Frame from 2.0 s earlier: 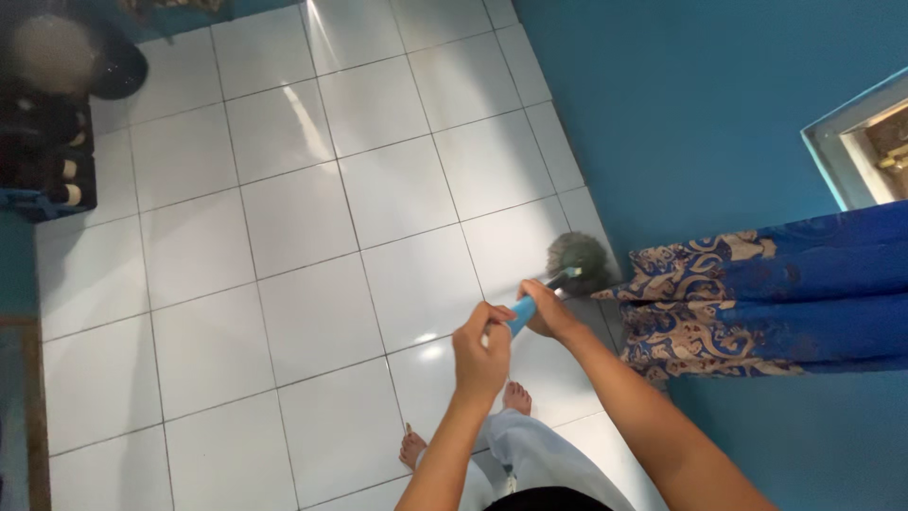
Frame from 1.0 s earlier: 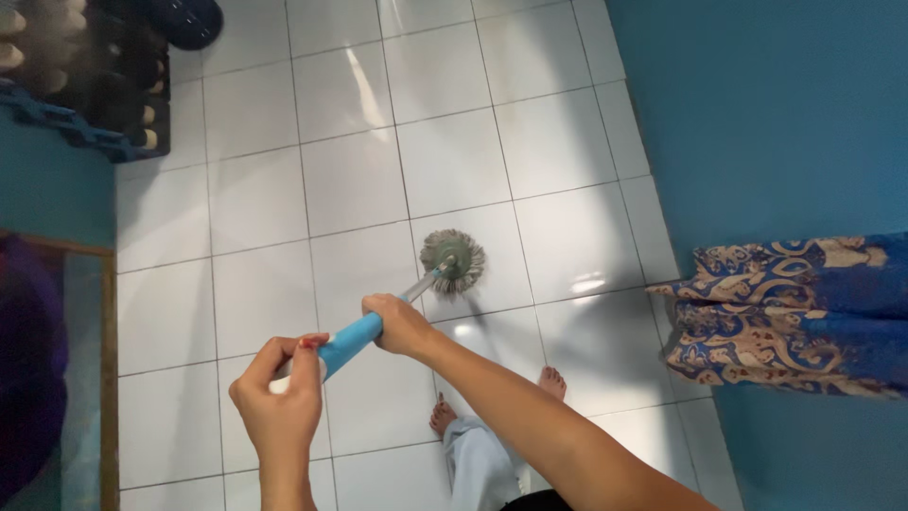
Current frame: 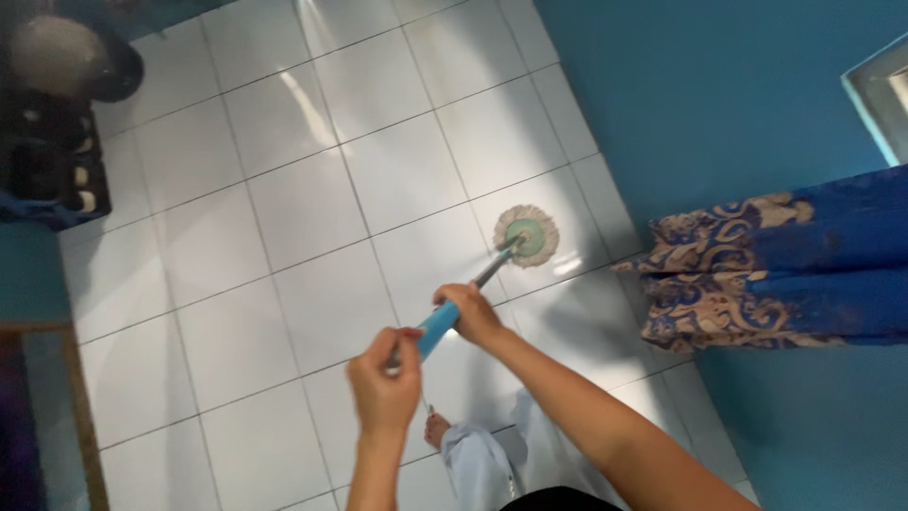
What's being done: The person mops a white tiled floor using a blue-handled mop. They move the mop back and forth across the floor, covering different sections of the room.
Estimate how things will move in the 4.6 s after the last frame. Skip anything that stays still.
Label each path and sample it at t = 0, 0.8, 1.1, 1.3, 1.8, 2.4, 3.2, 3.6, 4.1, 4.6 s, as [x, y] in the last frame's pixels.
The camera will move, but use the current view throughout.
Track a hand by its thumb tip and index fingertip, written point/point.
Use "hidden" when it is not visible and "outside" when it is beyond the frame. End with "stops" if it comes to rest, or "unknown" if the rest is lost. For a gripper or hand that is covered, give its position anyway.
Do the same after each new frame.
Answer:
blue-handled mop: [474, 285] [461, 266] [479, 251] [412, 263] [296, 329] [507, 240] [364, 327] [346, 351] [500, 299] [465, 314]
left hand: [405, 334]/[418, 334] [387, 331]/[400, 324] [414, 309]/[428, 310] [321, 321]/[338, 321] [180, 445]/[202, 430] [454, 301]/[469, 295] [235, 402]/[264, 391] [193, 441]/[223, 426] [431, 350]/[446, 345] [373, 368]/[390, 371]
right hand: [438, 311]/[440, 306] [442, 294]/[441, 288] [462, 280]/[458, 272] [386, 293]/[384, 290] [279, 374]/[268, 369] [485, 273]/[486, 266] [322, 372]/[328, 356] [310, 391]/[310, 380] [473, 325]/[475, 313] [433, 340]/[435, 329]

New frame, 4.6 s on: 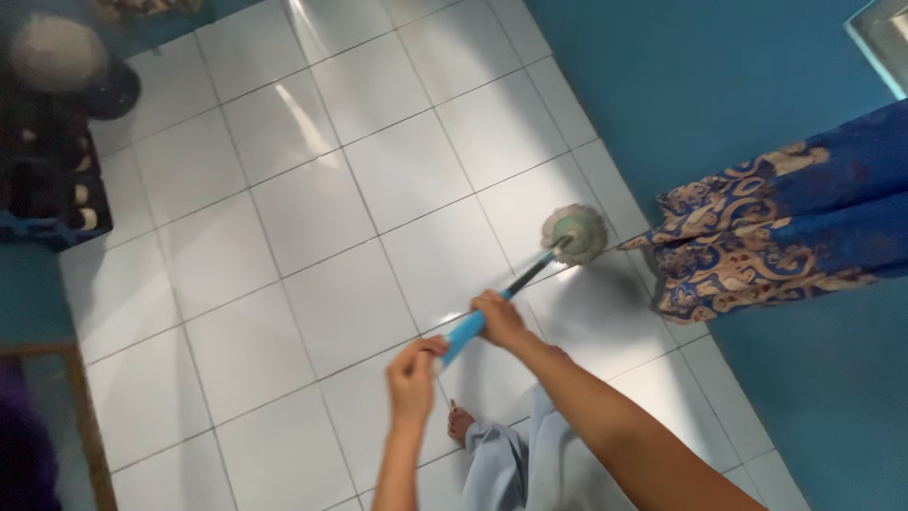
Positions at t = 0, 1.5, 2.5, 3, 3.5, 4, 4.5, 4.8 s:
blue-handled mop: [508, 294] [356, 355] [500, 244] [376, 292] [534, 203] [463, 251] [420, 300] [509, 261]
left hand: [425, 349]/[442, 351] [249, 427]/[279, 418] [423, 273]/[444, 279] [265, 348]/[295, 333] [474, 224]/[495, 228] [385, 278]/[409, 279] [333, 326]/[360, 321] [441, 287]/[461, 284]
right hand: [473, 325]/[474, 314] [340, 378]/[338, 371] [482, 275]/[476, 265] [358, 329]/[349, 322] [517, 234]/[512, 224] [442, 280]/[435, 271] [404, 319]/[398, 312] [487, 282]/[483, 275]

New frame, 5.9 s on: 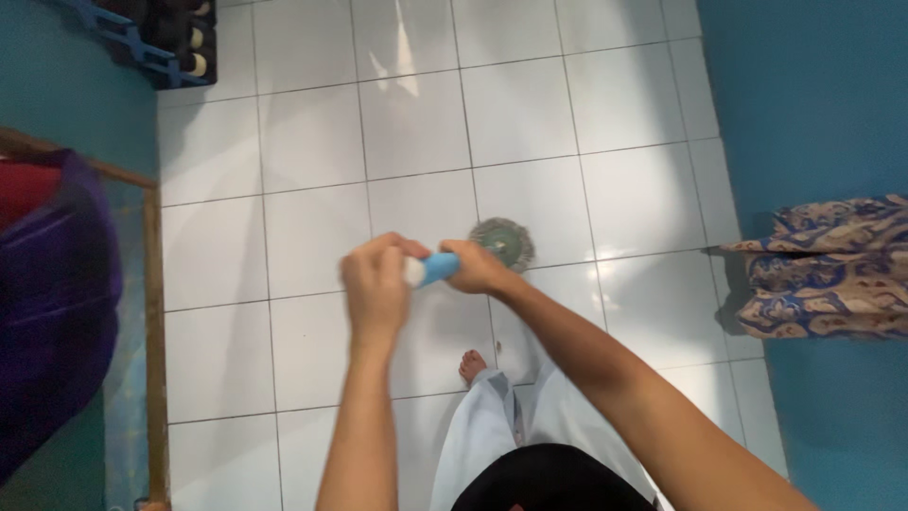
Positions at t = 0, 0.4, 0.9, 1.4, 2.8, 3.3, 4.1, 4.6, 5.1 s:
blue-handled mop: [464, 260] [573, 251] [477, 271] [663, 254] [682, 232] [643, 225] [372, 275] [507, 255] [409, 287]
left hand: [396, 247]/[421, 252] [513, 267]/[533, 268] [386, 275]/[413, 272] [601, 281]/[619, 280] [623, 256]/[639, 258] [589, 247]/[593, 246] [264, 312]/[284, 307] [449, 281]/[457, 282] [336, 312]/[339, 324]
right hand: [444, 270]/[445, 261] [542, 262]/[545, 255] [440, 282]/[439, 273] [603, 273]/[607, 266] [628, 251]/[630, 242] [596, 251]/[599, 241] [342, 304]/[342, 298] [483, 278]/[485, 268] [377, 309]/[379, 300]

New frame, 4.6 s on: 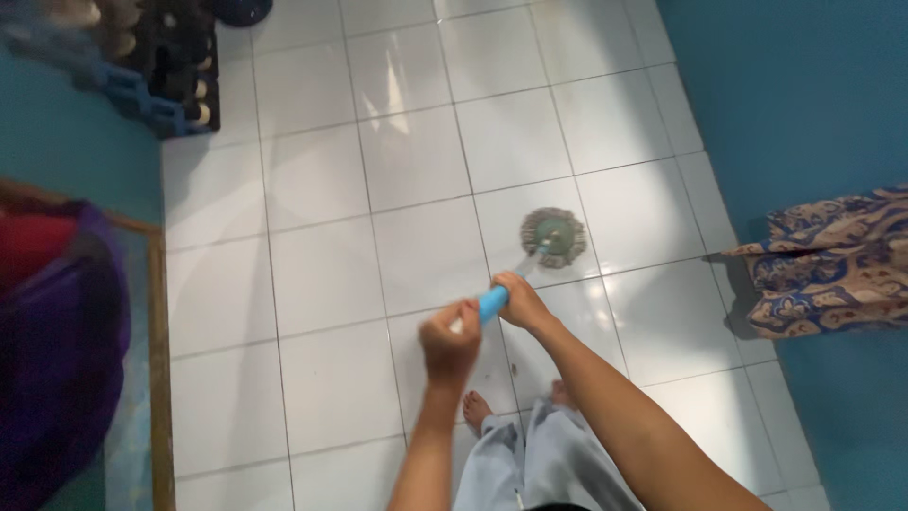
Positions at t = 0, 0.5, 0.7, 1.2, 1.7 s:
blue-handled mop: [516, 277] [426, 317] [393, 340] [479, 303] [443, 290]
left hand: [466, 306]/[473, 306] [364, 345]/[366, 357] [344, 351]/[348, 360] [422, 311]/[427, 317] [392, 313]/[391, 316]
right hand: [493, 303]/[494, 293] [393, 343]/[395, 334] [366, 366]/[363, 355] [446, 321]/[449, 315] [413, 317]/[423, 306]

